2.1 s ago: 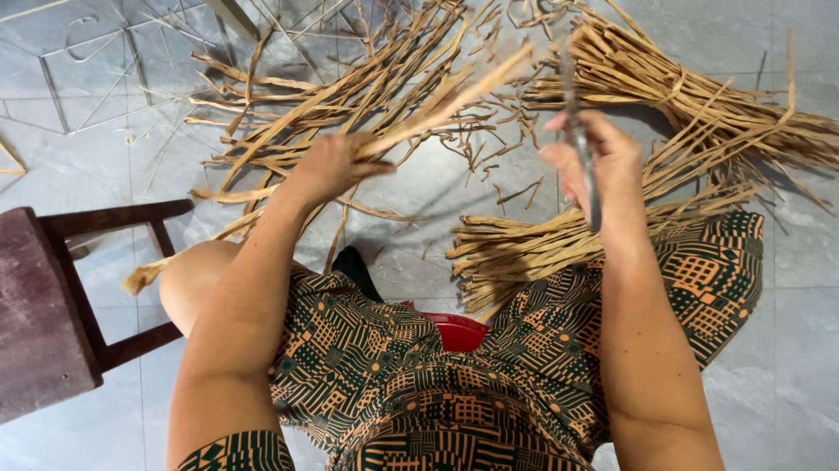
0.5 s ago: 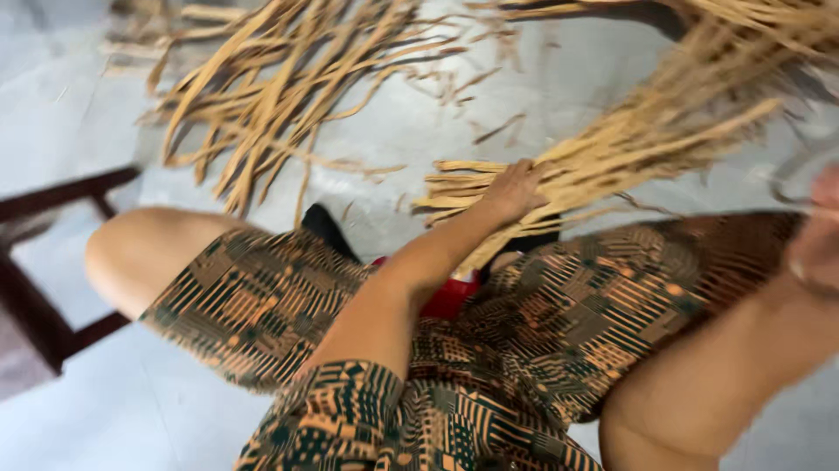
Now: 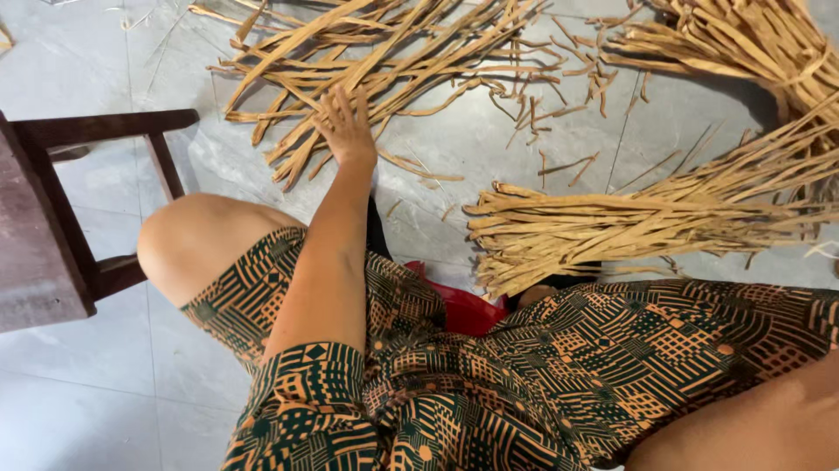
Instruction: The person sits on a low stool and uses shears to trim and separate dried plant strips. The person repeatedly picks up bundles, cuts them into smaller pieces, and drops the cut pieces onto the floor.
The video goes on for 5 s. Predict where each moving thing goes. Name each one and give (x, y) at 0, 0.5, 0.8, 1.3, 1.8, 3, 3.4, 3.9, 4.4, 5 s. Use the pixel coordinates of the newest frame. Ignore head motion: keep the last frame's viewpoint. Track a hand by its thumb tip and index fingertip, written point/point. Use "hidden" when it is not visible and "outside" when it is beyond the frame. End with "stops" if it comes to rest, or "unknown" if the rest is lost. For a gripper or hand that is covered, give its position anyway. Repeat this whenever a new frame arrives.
metal shears: outside (837, 273) outside outside outside outside outside (522, 190) (544, 205) (733, 222)
bunch of dried plant strips: (374, 81) (402, 88) (406, 64) (369, 40) (394, 41) (417, 35) (438, 50) (483, 73) (440, 67) (503, 105)
left hand: (360, 131)/(361, 84) (369, 121)/(370, 106) (382, 112)/(375, 82) (360, 77)/(363, 38) (359, 87)/(360, 52) (453, 62)/(452, 48) (476, 41)/(480, 30) (527, 61)/(531, 39) (457, 32)/(512, 22) (483, 140)/(499, 92)

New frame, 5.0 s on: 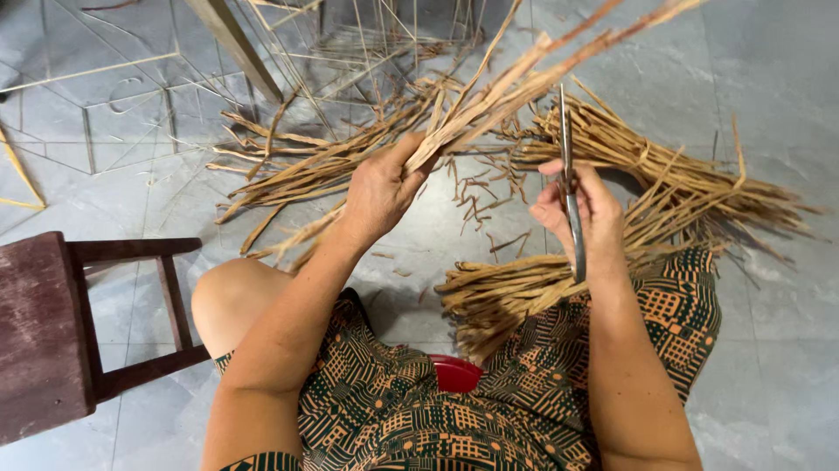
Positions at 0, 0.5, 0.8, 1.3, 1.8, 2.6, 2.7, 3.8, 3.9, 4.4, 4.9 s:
metal shears: (568, 181) (573, 175) (569, 174) (566, 174) (572, 178) (534, 200) (537, 199) (534, 197) (534, 192) (539, 188) (551, 179)
bunch of dried plant strips: (433, 144) (439, 169) (436, 169) (426, 167) (414, 167) (400, 164) (400, 161) (412, 161) (416, 164) (420, 173) (418, 172)
left hand: (426, 165)/(429, 137) (433, 190)/(438, 156) (428, 184)/(433, 151) (425, 181)/(427, 148) (420, 179)/(427, 135) (407, 162)/(432, 124) (408, 165)/(427, 124) (422, 159)/(421, 172) (427, 167)/(427, 169) (431, 182)/(434, 166) (425, 181)/(426, 169)
right hand: (529, 207)/(547, 171) (533, 203)/(553, 168) (532, 200)/(553, 174) (528, 200)/(546, 176) (532, 210)/(557, 173) (509, 229)/(527, 198) (512, 230)/(528, 198) (507, 221)/(520, 197) (509, 218)/(522, 195) (507, 210)/(520, 179) (518, 200)/(533, 175)

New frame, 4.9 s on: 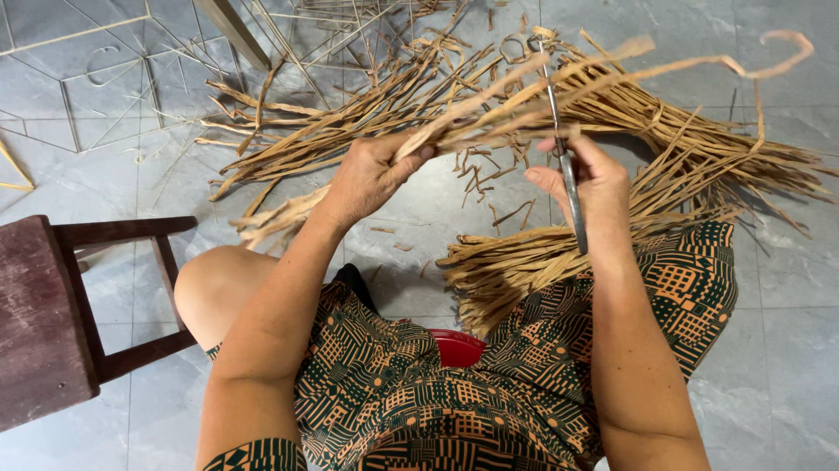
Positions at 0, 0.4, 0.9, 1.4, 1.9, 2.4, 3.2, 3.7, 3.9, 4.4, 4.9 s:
metal shears: (562, 150) (624, 134) (653, 125) (566, 143) (483, 180) (735, 209) (712, 238) (702, 249) (707, 257) (703, 240) (690, 216)
bunch of dried plant strips: (419, 144) (387, 131) (381, 143) (327, 130) (455, 175) (572, 198) hidden hidden hidden hidden hidden
bunch of dried plant strips: hidden hidden hidden hidden hidden (333, 140) (333, 140) (343, 150) (353, 163) (354, 137) (320, 150)
left hand: (426, 154)/(428, 140) (395, 132)/(409, 118) (385, 148)/(376, 175) (361, 103)/(361, 109) (476, 133)/(465, 121) (574, 228)/(571, 193) (438, 196)/(428, 179) (351, 200)/(338, 170) (355, 191)/(352, 184) (376, 150)/(376, 144) (357, 102)/(352, 100)
right hand: (527, 174)/(543, 146) (579, 151)/(594, 133) (610, 135)/(623, 124) (519, 167)/(536, 133) (452, 203)/(471, 176) (717, 183)/(735, 175) unknown

